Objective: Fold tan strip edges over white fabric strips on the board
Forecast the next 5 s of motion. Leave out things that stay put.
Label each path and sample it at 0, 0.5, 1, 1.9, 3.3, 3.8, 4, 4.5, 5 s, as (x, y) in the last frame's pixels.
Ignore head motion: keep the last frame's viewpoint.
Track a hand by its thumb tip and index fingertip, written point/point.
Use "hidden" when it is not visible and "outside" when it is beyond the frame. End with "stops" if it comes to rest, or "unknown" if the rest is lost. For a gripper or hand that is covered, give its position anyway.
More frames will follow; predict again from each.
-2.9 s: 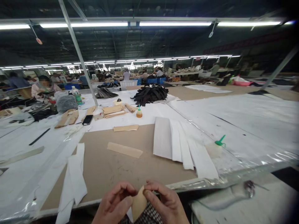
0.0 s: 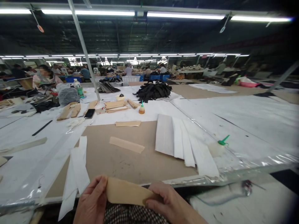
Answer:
tan strip with folded ends: (130, 194) (136, 179) (133, 164) (125, 141) (127, 123) stops
pale tan strip: (127, 145) (127, 145) (127, 145) (127, 145) (126, 144) (133, 154) (133, 158) (134, 169) (135, 167)
white fabric strip: (80, 170) (80, 170) (80, 170) (80, 170) (80, 170) (80, 170) (80, 170) (79, 170) (67, 168)
right hand: (147, 203)/(150, 207) (165, 174)/(158, 170) (156, 158)/(154, 165) (142, 138)/(142, 143) (131, 148)/(128, 148) (136, 157)/(131, 160) unknown

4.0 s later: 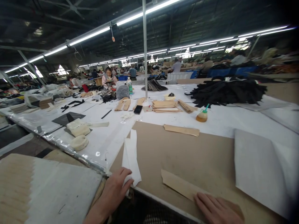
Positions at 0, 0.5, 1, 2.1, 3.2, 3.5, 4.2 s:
pale tan strip: (192, 179) (197, 196) (196, 191) stops
white fabric strip: (133, 162) (133, 162) (127, 156) (101, 147) (186, 214) outside (206, 197)
left hand: (129, 179)/(132, 176) (130, 163)/(131, 167) (124, 153)/(122, 157) (105, 130)/(106, 132) unknown

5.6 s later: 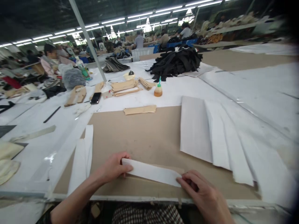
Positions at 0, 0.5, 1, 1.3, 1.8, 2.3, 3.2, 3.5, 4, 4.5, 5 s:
pale tan strip: (153, 166) (153, 166) (153, 166) (153, 166) (153, 166) (153, 166) (148, 169) (149, 168) (150, 169) (147, 168) (149, 171)
left hand: (132, 168)/(130, 166) (125, 168)/(126, 163) (124, 172)/(125, 163) (123, 171)/(124, 164) (126, 177)/(137, 180) (125, 178)/(137, 177) (170, 191)/(170, 181) (169, 189)/(169, 178) (159, 194)/(160, 184) (138, 190)/(143, 181) (128, 187)/(130, 177)
right hand: (180, 180)/(183, 184) (179, 183)/(183, 182) (179, 183)/(183, 182) (178, 182)/(183, 182) (187, 183)/(175, 182) (197, 182)/(184, 183) (193, 204)/(178, 188) (198, 202)/(182, 190) (172, 199)/(162, 184) (152, 195)/(160, 176) (194, 196)/(195, 181)

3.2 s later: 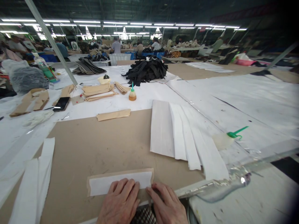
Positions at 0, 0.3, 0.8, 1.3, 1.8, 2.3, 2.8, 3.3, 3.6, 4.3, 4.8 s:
left hand: (138, 195)/(139, 184) (138, 193)/(139, 181) (127, 203)/(130, 191) (109, 204)/(115, 192) (96, 204)/(99, 193) (143, 192)/(148, 184) (141, 195)/(150, 182) (142, 195)/(149, 182) (145, 195)/(150, 184) (142, 199)/(148, 189) (141, 187)/(147, 178)
right hand: (160, 201)/(147, 189) (162, 198)/(150, 190) (140, 204)/(131, 191) (124, 204)/(131, 181) (159, 193)/(160, 178) (162, 191)/(154, 182) (164, 188)/(153, 181) (163, 186)/(150, 179) (161, 185)/(151, 180) (163, 190)/(150, 186) (162, 186)/(149, 176)

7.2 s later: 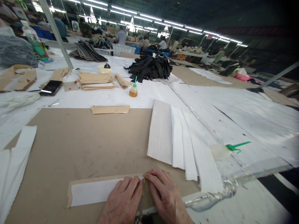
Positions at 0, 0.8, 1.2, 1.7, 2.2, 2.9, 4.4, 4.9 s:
pale tan strip: (107, 182) (107, 183) (107, 184) (104, 183) (115, 180) stops
white fabric strip: (107, 190) (106, 191) (106, 192) (103, 192) (114, 188) (112, 190) (113, 188) (114, 188)
left hand: (136, 194)/(143, 182) (136, 195)/(142, 184) (137, 195)/(143, 183) (136, 195)/(141, 196) (69, 189)/(72, 181) (61, 196)/(75, 173) (72, 186)/(72, 174) (81, 186)/(79, 168)
right hand: (155, 183)/(145, 176) (158, 191)/(146, 182) (152, 193)/(142, 182) (153, 198)/(141, 180) (149, 190)/(138, 173) (97, 207)/(83, 200) (86, 190)/(84, 195) (90, 190)/(86, 193)

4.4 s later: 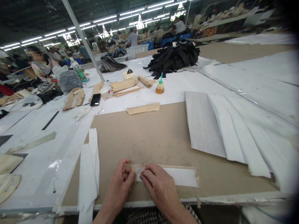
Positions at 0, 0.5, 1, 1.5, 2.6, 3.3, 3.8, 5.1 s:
left hand: (134, 170)/(129, 162) (141, 170)/(133, 158) (132, 174)/(132, 164) (134, 180)/(136, 180) (131, 184)/(136, 177) (124, 183)/(134, 176) (125, 184)/(136, 175) (127, 182)/(140, 180)
right hand: (144, 174)/(143, 179) (146, 175)/(144, 177) (148, 181)/(141, 176) (147, 186)/(138, 178) (150, 186)/(140, 179) (149, 185)/(139, 179) (146, 187)/(137, 179) (148, 186)/(141, 180)

